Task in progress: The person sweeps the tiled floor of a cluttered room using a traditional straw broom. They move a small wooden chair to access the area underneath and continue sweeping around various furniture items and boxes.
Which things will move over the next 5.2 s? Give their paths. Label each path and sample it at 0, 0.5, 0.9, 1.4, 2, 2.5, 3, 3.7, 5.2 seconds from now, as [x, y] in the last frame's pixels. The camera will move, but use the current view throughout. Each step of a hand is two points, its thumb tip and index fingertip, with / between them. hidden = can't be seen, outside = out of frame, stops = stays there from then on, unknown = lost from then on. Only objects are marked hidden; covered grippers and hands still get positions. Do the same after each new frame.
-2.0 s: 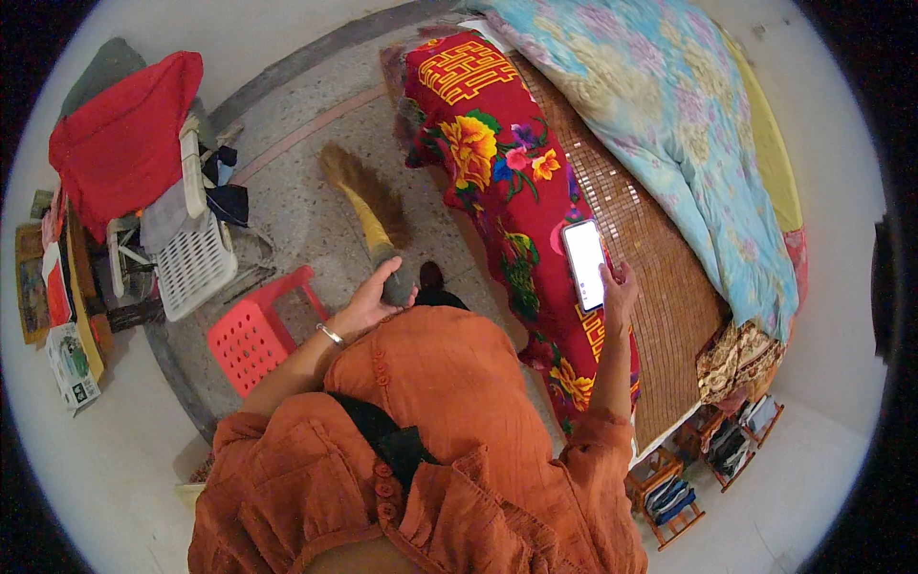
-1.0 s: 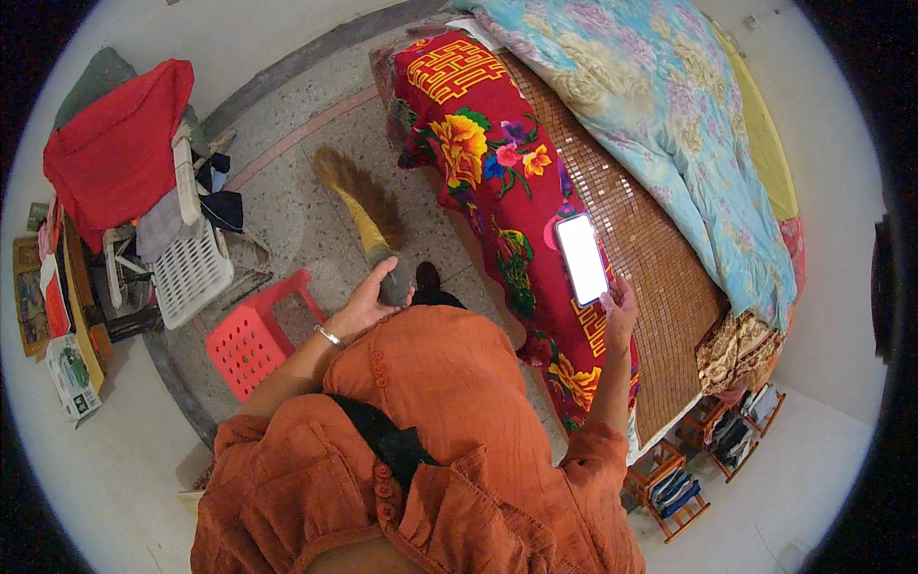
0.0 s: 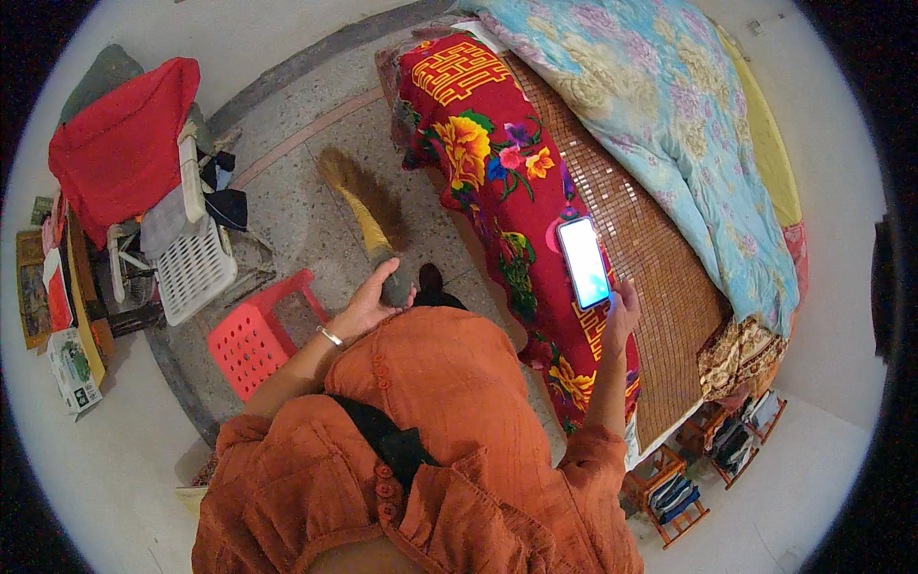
straw broom: [372, 230] [369, 225] [352, 222] [352, 193] [309, 146] [304, 46] outside [295, 76] [292, 106]
left hand: [393, 260]/[399, 271] [399, 262]/[405, 265] [398, 253]/[403, 264] [394, 245]/[399, 253] [282, 223]/[284, 216] [256, 178]/[261, 172] [251, 116]/[253, 119] [253, 112]/[255, 120] [251, 176]/[253, 182]
right hand: [613, 292]/[623, 279] [567, 277]/[600, 246] [568, 280]/[601, 247] [382, 228]/[386, 228] [304, 202]/[312, 206] [317, 63]/[311, 72] [400, 6]/[402, 6] [292, 112]/[305, 109] [364, 76]/[341, 75]

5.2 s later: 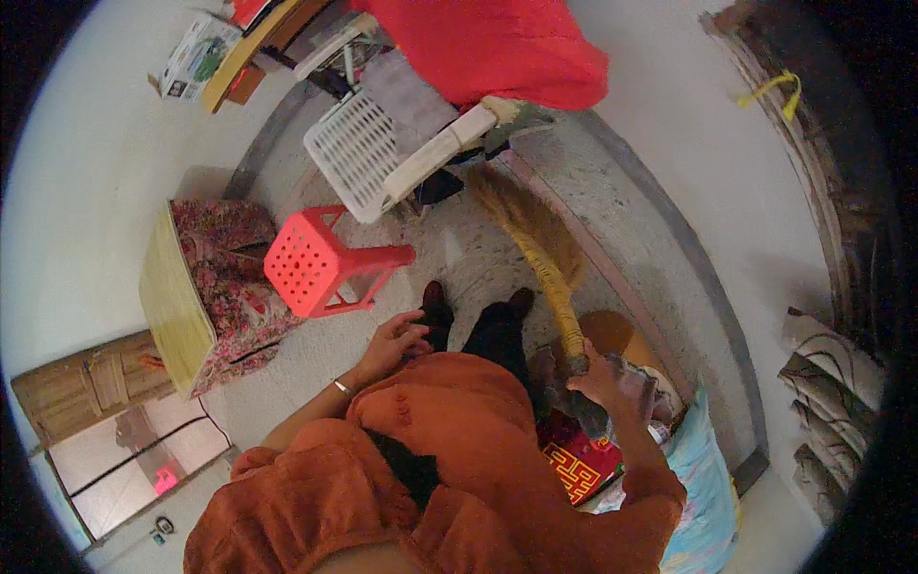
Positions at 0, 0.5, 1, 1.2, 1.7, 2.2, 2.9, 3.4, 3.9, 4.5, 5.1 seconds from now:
straw broom: [549, 280] [500, 226] [487, 266] [492, 292] [512, 322] [481, 320] [362, 426] [381, 425] [336, 459] [311, 426] [269, 411]
left hand: [418, 329]/[422, 313] [351, 326]/[358, 311] [315, 351]/[323, 338] [319, 359]/[328, 345] [341, 399]/[349, 385] [310, 408]/[317, 394] [279, 434]/[287, 424] [282, 452]/[288, 442] [286, 465]/[292, 455] [274, 458]/[280, 447] [250, 406]/[253, 394]
right hand: [572, 384]/[586, 339] [488, 294]/[513, 264] [519, 362]/[520, 320] [537, 393]/[537, 354] [560, 443]/[572, 395] [463, 394]/[483, 372] [371, 509]/[394, 488] [374, 473]/[389, 460] [352, 513]/[357, 490] [335, 482]/[339, 458] [290, 482]/[301, 459]

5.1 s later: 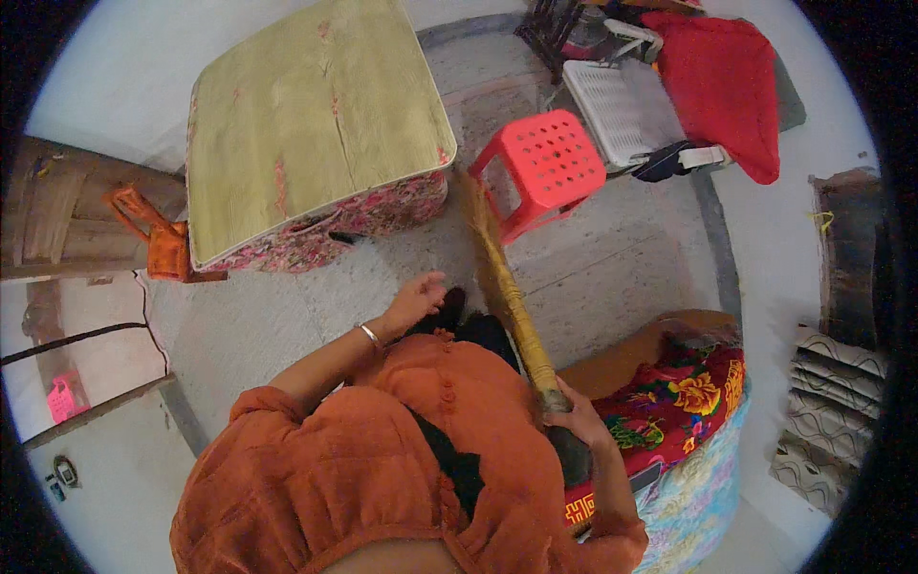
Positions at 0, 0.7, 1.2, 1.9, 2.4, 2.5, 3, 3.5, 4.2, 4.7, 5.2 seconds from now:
straw broom: [511, 301] [498, 207] [497, 202] [544, 179] [517, 131] [533, 118] [517, 64] [497, 62] [509, 111] [555, 130] [551, 135]
left hand: [442, 291]/[441, 276] [356, 180]/[375, 152] [356, 183]/[376, 150] [352, 189]/[375, 153] [367, 204]/[374, 149] [369, 207]/[373, 150] [363, 212]/[359, 162] [350, 205]/[357, 172] [350, 199]/[357, 166] [368, 198]/[358, 156] [439, 276]/[425, 233]
right hand: [544, 417]/[554, 379] [527, 342]/[546, 300] [517, 318]/[529, 286] [532, 239]/[549, 224] [539, 198]/[541, 186] [539, 178]/[544, 168] [538, 100]/[535, 102] [478, 86]/[484, 87] [576, 171]/[560, 140] [648, 169]/[620, 144] [610, 189]/[595, 157]

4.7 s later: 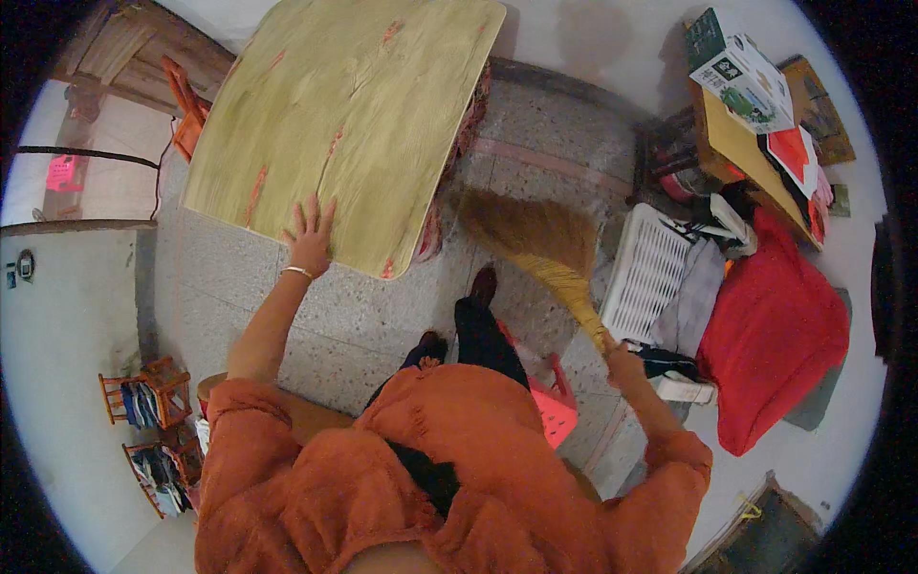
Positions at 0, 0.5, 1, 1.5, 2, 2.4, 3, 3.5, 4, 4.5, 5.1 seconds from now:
straw broom: [565, 276] [546, 288] [523, 312] [567, 361] [545, 325] [541, 379] [477, 409] [387, 398] [375, 368] [355, 369] [343, 431]
left hand: [327, 246]/[336, 204] [347, 346]/[350, 313] [391, 411]/[393, 383] [469, 431]/[471, 407] [473, 447]/[471, 426] [468, 444]/[462, 426] [455, 458]/[448, 440] [437, 469]/[427, 452] [427, 470]/[414, 454] [420, 472]/[407, 458] [419, 472]/[406, 458]
right hand: [616, 378]/[613, 336] [557, 376]/[569, 337] [552, 403]/[557, 363] [619, 437]/[617, 398] [572, 400]/[576, 366] [598, 448]/[594, 410] [537, 463]/[534, 432] [446, 447]/[444, 409] [424, 410]/[421, 380] [393, 408]/[392, 388] [360, 459]/[366, 456]

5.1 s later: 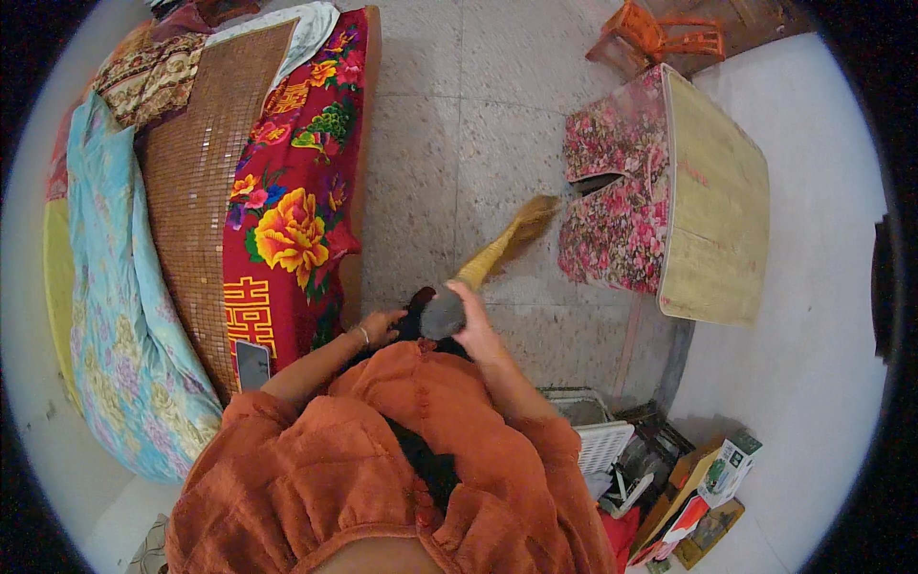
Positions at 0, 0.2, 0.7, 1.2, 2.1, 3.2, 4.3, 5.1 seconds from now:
straw broom: [489, 255] [468, 220] [502, 91] [548, 60] [577, 17] [627, 39] [581, 10] [667, 37]
left hand: [394, 334]/[404, 313] [386, 333]/[393, 310] [379, 300]/[380, 281] [413, 181]/[416, 160] [391, 54]/[405, 44] [449, 12]/[457, 12] outside [638, 15]/[648, 23]
right hand: [452, 281]/[449, 285] [427, 244]/[421, 248] [475, 93]/[465, 98] [519, 81]/[515, 87] [548, 17]/[546, 24] [599, 37]/[599, 43] outside/[560, 25] [654, 31]/[649, 40]

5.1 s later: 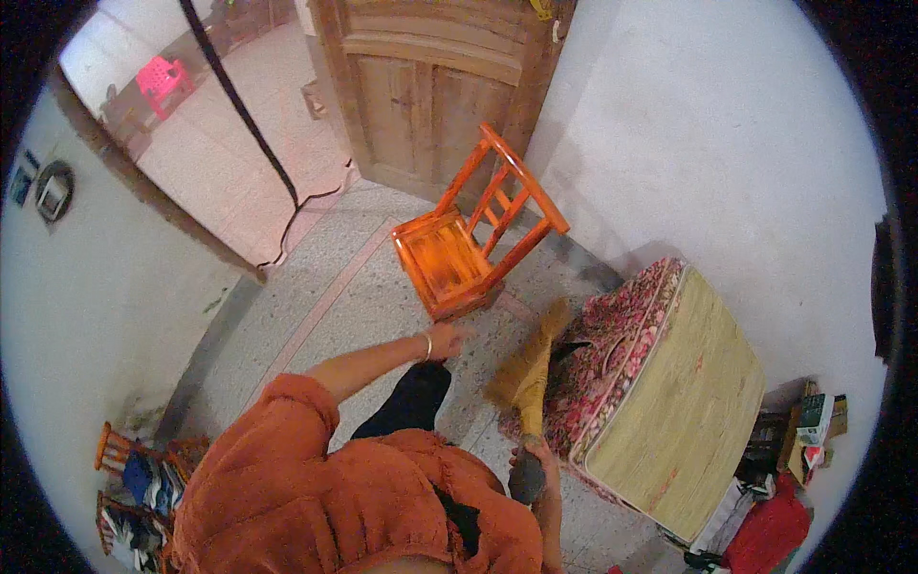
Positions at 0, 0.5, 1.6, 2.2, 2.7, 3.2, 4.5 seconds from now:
straw broom: [531, 387] [525, 344] [513, 378] [484, 378] [308, 387] [205, 412] [291, 300]
small orange wooden chair: [468, 244] [476, 248] [400, 316] [346, 426] [282, 483] [281, 489] [219, 456]
left hand: [459, 346]/[473, 330] [510, 197]/[528, 181] [418, 320]/[425, 309] [283, 433]/[279, 418] [247, 516]/[237, 501] [249, 519]/[241, 516] [173, 466]/[169, 461]
right hand: [530, 444]/[529, 438] [517, 409]/[506, 414] [524, 415]/[524, 410] [491, 422]/[495, 414] [385, 425]/[379, 411] [243, 408]/[237, 402] [316, 319]/[323, 318]

